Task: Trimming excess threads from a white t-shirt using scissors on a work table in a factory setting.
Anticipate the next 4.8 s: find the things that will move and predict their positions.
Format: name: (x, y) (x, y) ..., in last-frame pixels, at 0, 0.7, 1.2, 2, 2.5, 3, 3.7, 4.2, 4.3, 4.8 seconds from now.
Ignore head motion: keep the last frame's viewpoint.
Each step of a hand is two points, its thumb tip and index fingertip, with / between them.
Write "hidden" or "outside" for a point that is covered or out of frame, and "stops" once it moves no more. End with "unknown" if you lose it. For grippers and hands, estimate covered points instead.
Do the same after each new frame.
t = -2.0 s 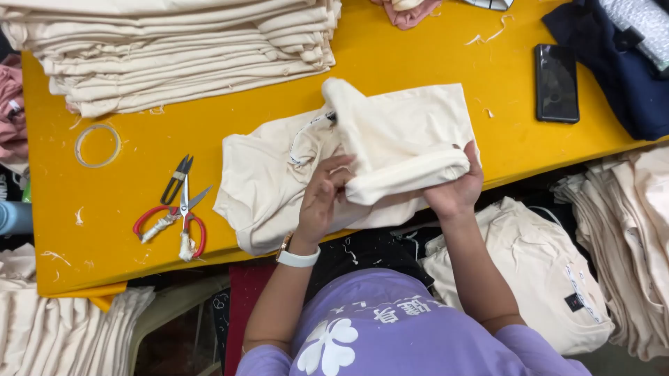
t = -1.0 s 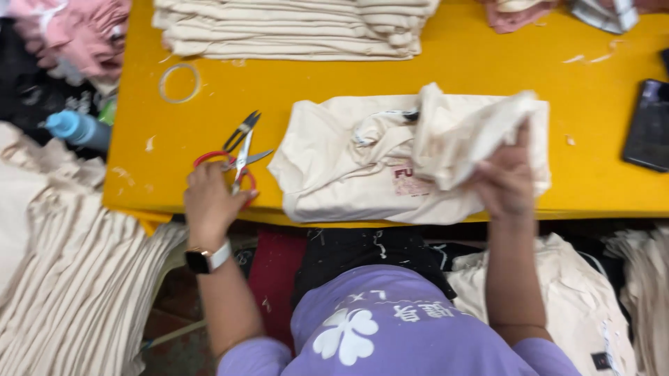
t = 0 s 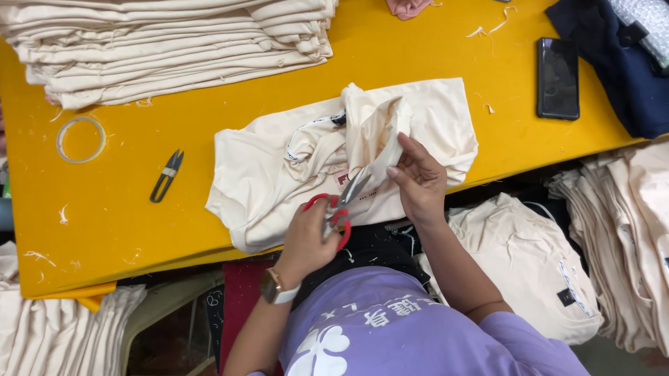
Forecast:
red-handled scissors: (339, 208) (363, 197) (366, 194) (364, 194) (365, 189) (366, 188) (365, 186) (362, 189) stops
left hand: (340, 232)/(339, 206) (358, 221)/(360, 201) (363, 221)/(364, 198) (362, 223)/(366, 202) (366, 218)/(367, 194) (367, 218)/(369, 192) (369, 216)/(369, 190) (365, 217)/(369, 190) stops
right hand: (390, 170)/(405, 134) (390, 178)/(412, 140) (391, 176)/(411, 138) (393, 172)/(408, 139) (388, 173)/(405, 137) (386, 179)/(403, 141) (383, 184)/(399, 146) (392, 176)/(404, 142) (396, 164)/(402, 146) (387, 165)/(404, 131)

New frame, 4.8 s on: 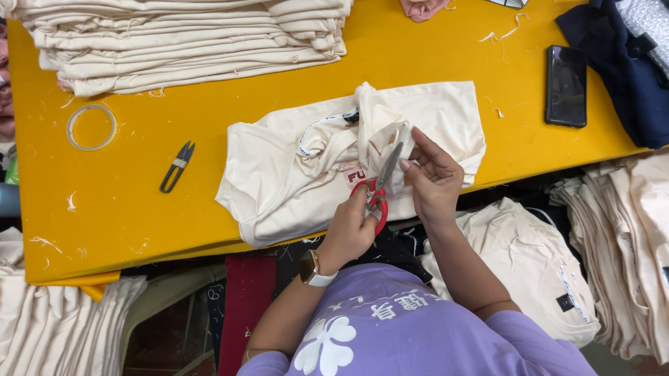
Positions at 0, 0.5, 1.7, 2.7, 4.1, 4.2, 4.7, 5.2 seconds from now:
red-handled scissors: (376, 188) (357, 162) (333, 182) (363, 198) (368, 198) stops
left hand: (371, 215)/(376, 189) (388, 175)/(368, 153) (319, 199)/(323, 174) (356, 221)/(356, 202) (360, 225)/(363, 204) (362, 224)/(363, 202) (365, 222)/(369, 199) (361, 224)/(366, 206)
right hand: (398, 162)/(417, 129) (391, 173)/(412, 133) (389, 172)/(404, 133) (393, 175)/(415, 134) stops

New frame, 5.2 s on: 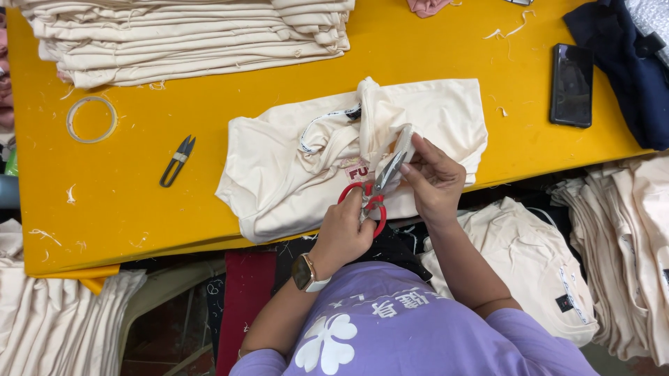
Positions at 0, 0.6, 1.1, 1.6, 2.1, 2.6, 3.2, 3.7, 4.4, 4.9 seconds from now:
red-handled scissors: (373, 193) (375, 193) (378, 194) (377, 191) (379, 188) (379, 188) (348, 182) (360, 181) (362, 178) (363, 196)
left hand: (363, 221)/(368, 202) (368, 221)/(370, 203) (370, 221)/(375, 204) (371, 220)/(375, 203) (374, 217)/(378, 201) (374, 217)/(377, 198) (369, 201)/(360, 173) (381, 197)/(368, 178) (374, 198)/(364, 173) (359, 216)/(358, 202)
right hand: (399, 167)/(420, 133) (402, 167)/(419, 136) (406, 165)/(419, 139) (398, 174)/(418, 135) (400, 172)/(417, 139) (398, 171)/(417, 131) (400, 168)/(425, 124) (446, 153)/(467, 91) (390, 163)/(392, 136) (394, 171)/(413, 131)

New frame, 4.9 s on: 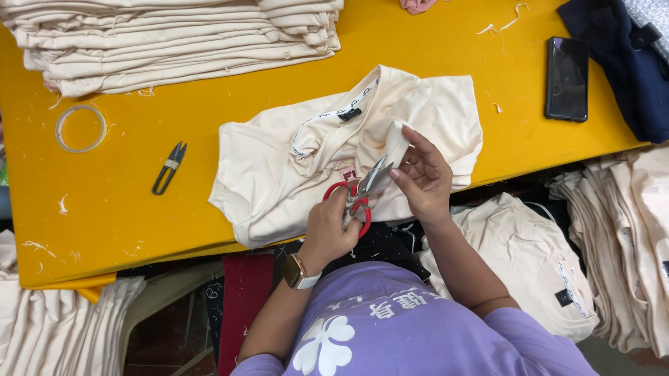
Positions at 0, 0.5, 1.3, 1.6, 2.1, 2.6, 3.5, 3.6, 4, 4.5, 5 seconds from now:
red-handled scissors: (358, 197) (365, 195) (368, 195) (368, 190) (370, 189) (369, 192) (375, 184) stops
left hand: (354, 218)/(353, 203) (360, 218)/(364, 200) (360, 219)/(364, 203) (363, 217)/(366, 198) (367, 217)/(369, 198) (364, 219)/(369, 202) (370, 210)/(376, 192) (370, 214)/(376, 197) (371, 216)/(374, 194) stops

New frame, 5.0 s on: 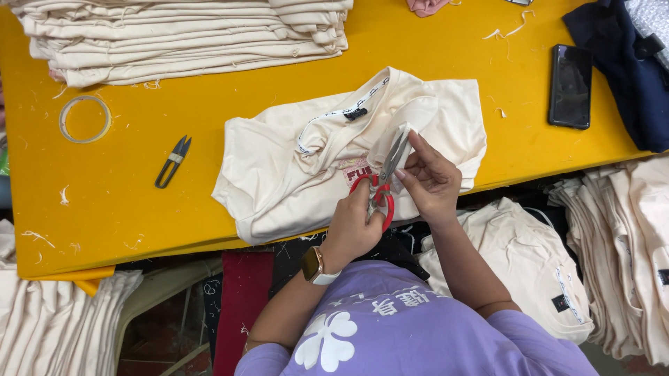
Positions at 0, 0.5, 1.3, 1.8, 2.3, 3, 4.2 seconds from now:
red-handled scissors: (382, 184) (366, 181) (359, 176) (360, 171) (358, 173) (350, 172) (422, 135)
left hand: (375, 213)/(377, 190) (367, 211)/(372, 182) (384, 192)/(371, 175) (383, 186)/(373, 171) (381, 189)/(372, 173) (373, 189)/(362, 164) (426, 156)/(423, 136)
right hand: (397, 171)/(414, 133) (395, 173)/(416, 129) (418, 170)/(443, 107) (410, 168)/(438, 109) (397, 166)/(423, 113) (438, 142)/(457, 90) (468, 162)/(480, 146)

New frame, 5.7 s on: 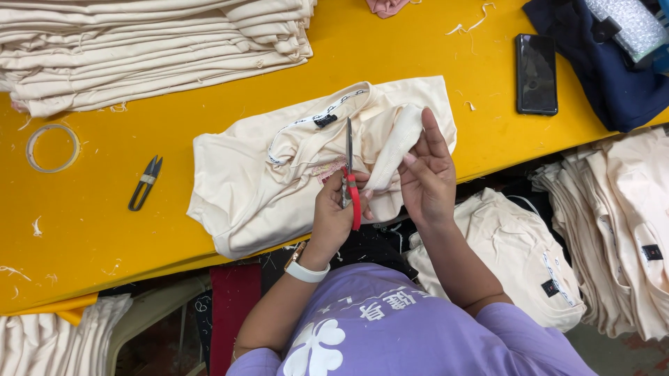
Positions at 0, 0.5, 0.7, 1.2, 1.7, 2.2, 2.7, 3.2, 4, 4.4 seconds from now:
red-handled scissors: (349, 175) (342, 168) (337, 173) (334, 178) (351, 200) (342, 202) (351, 198) (353, 198) (356, 194) (358, 192)
left hand: (372, 193)/(366, 177) (356, 179)/(346, 159) (353, 185)/(343, 166) (347, 191)/(339, 173) (359, 214)/(356, 197) (346, 227)/(340, 206) (347, 226)/(344, 204) (348, 224)/(348, 207) (351, 221)/(351, 203) (353, 221)/(355, 201)
right hand: (405, 158)/(426, 114) (388, 170)/(400, 138) (391, 165)/(405, 128) (397, 158)/(412, 120) (383, 164)/(389, 144) (375, 173)/(387, 136) (372, 172)/(385, 135) (375, 170)/(389, 135) stops

